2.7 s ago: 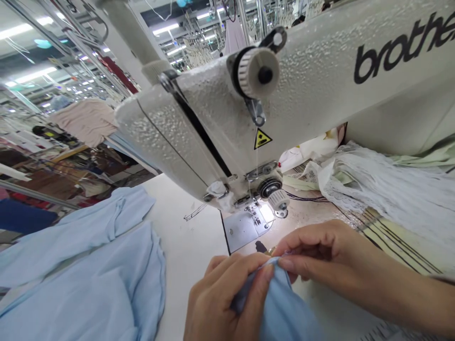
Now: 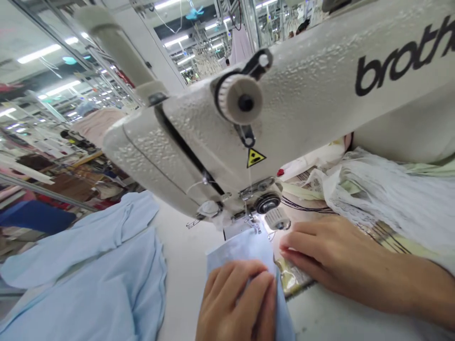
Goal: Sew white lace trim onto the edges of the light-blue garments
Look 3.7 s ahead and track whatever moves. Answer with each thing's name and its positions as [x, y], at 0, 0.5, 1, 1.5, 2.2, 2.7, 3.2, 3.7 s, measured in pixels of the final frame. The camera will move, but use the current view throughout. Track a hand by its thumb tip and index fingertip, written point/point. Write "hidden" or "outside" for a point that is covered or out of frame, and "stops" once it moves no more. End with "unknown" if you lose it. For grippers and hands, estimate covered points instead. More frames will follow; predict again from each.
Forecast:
light-blue garment: [252, 258] [256, 279] [258, 279] [254, 280] [238, 309] [230, 295] [229, 311] outside
left hand: [271, 292]/[276, 283] [234, 252]/[232, 246] unknown
right hand: [288, 252]/[298, 263] [282, 278]/[292, 279] [291, 271]/[296, 280] [289, 266]/[295, 277] [287, 255]/[288, 263] [287, 261]/[288, 268] [279, 271]/[272, 268] outside

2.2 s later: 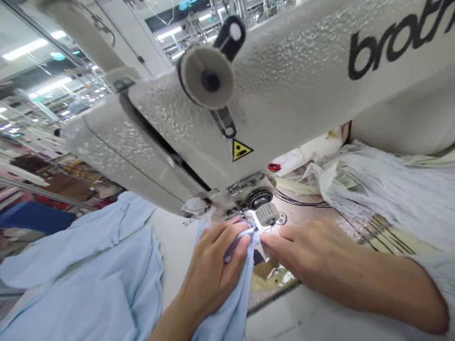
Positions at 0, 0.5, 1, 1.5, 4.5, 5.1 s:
light-blue garment: [233, 305] [226, 291] [226, 307] outside hidden hidden
left hand: [240, 238]/[247, 232] [218, 225]/[220, 235] [209, 238]/[216, 235] unknown
right hand: [283, 251]/[284, 259] [284, 257]/[284, 264] [274, 267]/[268, 264] outside unknown

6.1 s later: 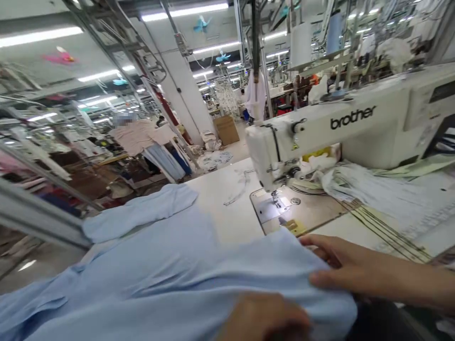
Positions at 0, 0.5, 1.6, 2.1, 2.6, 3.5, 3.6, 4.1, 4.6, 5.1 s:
light-blue garment: [213, 289] [285, 256] [289, 242] [274, 245] [284, 247] [293, 244] [290, 243] [285, 247] [281, 239] [282, 239]
left hand: [314, 325]/[315, 337] [296, 218]/[287, 233] [291, 204]/[289, 217] [275, 201]/[266, 218] [255, 220]/[247, 232] [291, 206]/[288, 214] [288, 205]/[285, 215] [282, 206]/[282, 212] [284, 202]/[281, 212] [277, 205]/[276, 206]
right hand: [311, 281]/[290, 251] [295, 229]/[285, 211] [296, 214]/[290, 216] [295, 210]/[290, 211] [304, 201]/[303, 201] [297, 209]/[293, 215] [297, 211]/[294, 216] [299, 217]/[292, 222] [308, 209]/[294, 215] [301, 204]/[294, 216]

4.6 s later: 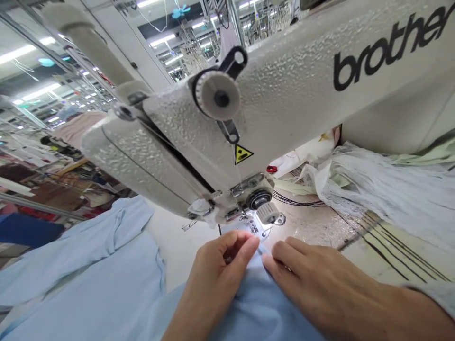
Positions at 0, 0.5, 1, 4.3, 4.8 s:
light-blue garment: [256, 311] [257, 307] [257, 300] hidden outside
left hand: [258, 240]/[256, 251] [249, 243]/[249, 241] [244, 261]/[256, 240] unknown
right hand: [296, 270]/[273, 270] [284, 262]/[274, 269] [266, 258]/[263, 256] unknown

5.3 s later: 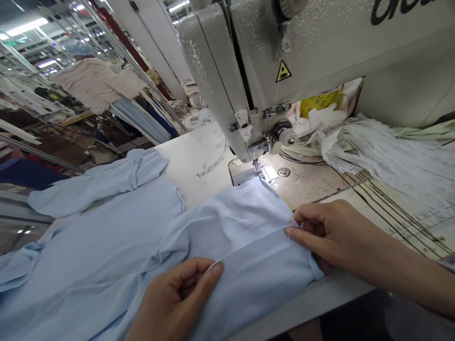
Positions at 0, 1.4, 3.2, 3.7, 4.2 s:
light-blue garment: [227, 251] [217, 266] hidden [236, 214] [253, 208]

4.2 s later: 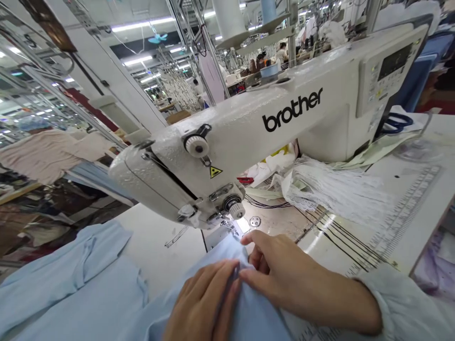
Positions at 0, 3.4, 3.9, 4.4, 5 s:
light-blue garment: [227, 289] hidden hidden [244, 283] [244, 292]
white lace trim strip: hidden hidden [301, 184] [280, 178] [287, 178]
right hand: [248, 273]/[245, 257] [353, 176]/[345, 179] [307, 182]/[311, 191] [285, 179]/[288, 182] [280, 173]/[290, 180]

